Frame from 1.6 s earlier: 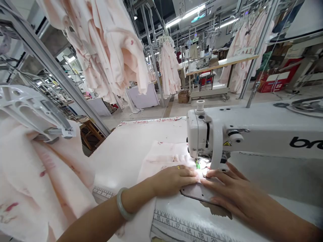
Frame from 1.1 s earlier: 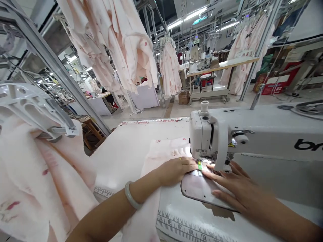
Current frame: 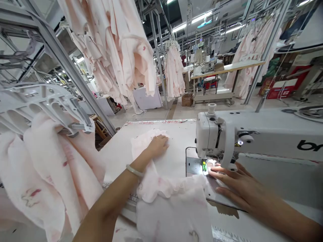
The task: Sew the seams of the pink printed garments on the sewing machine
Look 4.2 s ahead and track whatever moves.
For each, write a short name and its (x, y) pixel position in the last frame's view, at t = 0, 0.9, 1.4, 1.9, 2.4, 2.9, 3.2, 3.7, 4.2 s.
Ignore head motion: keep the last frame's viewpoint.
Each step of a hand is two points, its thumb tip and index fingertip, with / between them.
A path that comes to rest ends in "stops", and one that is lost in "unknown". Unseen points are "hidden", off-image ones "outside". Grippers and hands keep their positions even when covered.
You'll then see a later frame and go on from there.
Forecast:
small pink printed fabric piece with ruffle: (159, 183) (169, 190) (170, 188) (171, 187) (169, 176) (170, 174) (170, 173) (169, 169) (169, 167)
left hand: (170, 146)/(172, 141) (220, 215)/(200, 188) (198, 187)/(202, 178) (198, 193)/(209, 185) (196, 178)/(208, 176) (198, 180)/(207, 179) (198, 178)/(206, 178) (199, 174)/(206, 177) (202, 176)/(204, 175)
right hand: (217, 190)/(206, 175) (214, 198)/(201, 179) (216, 187)/(210, 175) (216, 197)/(209, 190) (219, 181)/(207, 181) (224, 182)/(207, 182) (225, 182)/(208, 179) (219, 181)/(207, 175) (220, 184)/(208, 176)

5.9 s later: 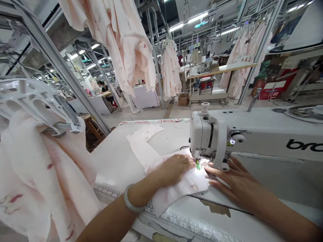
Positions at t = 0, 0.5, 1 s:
small pink printed fabric piece with ruffle: (163, 165) (160, 167) (168, 199)
left hand: (185, 168)/(196, 167) (150, 147)/(151, 144) outside/(168, 236)
right hand: (211, 182)/(204, 170) (211, 182)/(206, 174) (205, 225)/(187, 197)

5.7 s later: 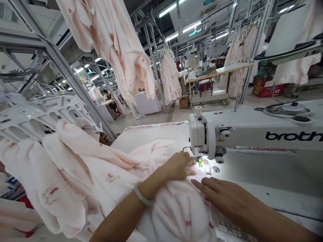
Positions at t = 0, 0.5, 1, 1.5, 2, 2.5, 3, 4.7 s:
large pink printed garment: (151, 192) (156, 187) (150, 181) (148, 181) (151, 183) (152, 183) (150, 181) (146, 184)
left hand: (196, 174)/(196, 165) (197, 163)/(192, 165) (196, 170)/(196, 173) (197, 169)/(196, 169) (195, 169)/(192, 170) (196, 169)/(191, 172) (195, 167)/(193, 169) (189, 196)/(195, 192)
right hand: (212, 194)/(192, 186) (213, 184)/(202, 179) (215, 189)/(201, 190) (213, 188)/(202, 183) (209, 185)/(199, 177) (210, 183)/(200, 177) (211, 182)/(200, 176) unknown

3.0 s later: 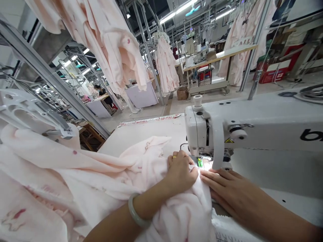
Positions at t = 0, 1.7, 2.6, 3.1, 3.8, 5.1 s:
large pink printed garment: (141, 188) (134, 195) (134, 189) (132, 188) (131, 186) (128, 180)
left hand: (193, 168)/(192, 170) (186, 207)/(194, 201) (203, 205)/(208, 192) (202, 199)/(204, 174) (196, 196)/(194, 189) (195, 186)/(200, 180)

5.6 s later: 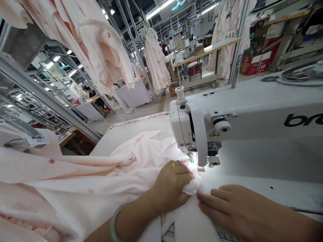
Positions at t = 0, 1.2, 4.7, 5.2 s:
large pink printed garment: (119, 183) (121, 185) (116, 206) (119, 209)
left hand: (194, 186)/(194, 187) (196, 191)/(201, 192) outside outside
right hand: (215, 206)/(202, 209) (213, 209)/(212, 219) unknown

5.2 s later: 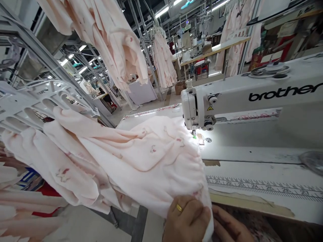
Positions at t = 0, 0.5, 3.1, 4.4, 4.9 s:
large pink printed garment: (146, 158) (146, 157) (146, 145) (145, 142) (145, 142)
left hand: (206, 225)/(211, 211) (220, 239)/(209, 219) (190, 146)/(196, 145) (199, 154)/(196, 157) (194, 151)/(201, 147)

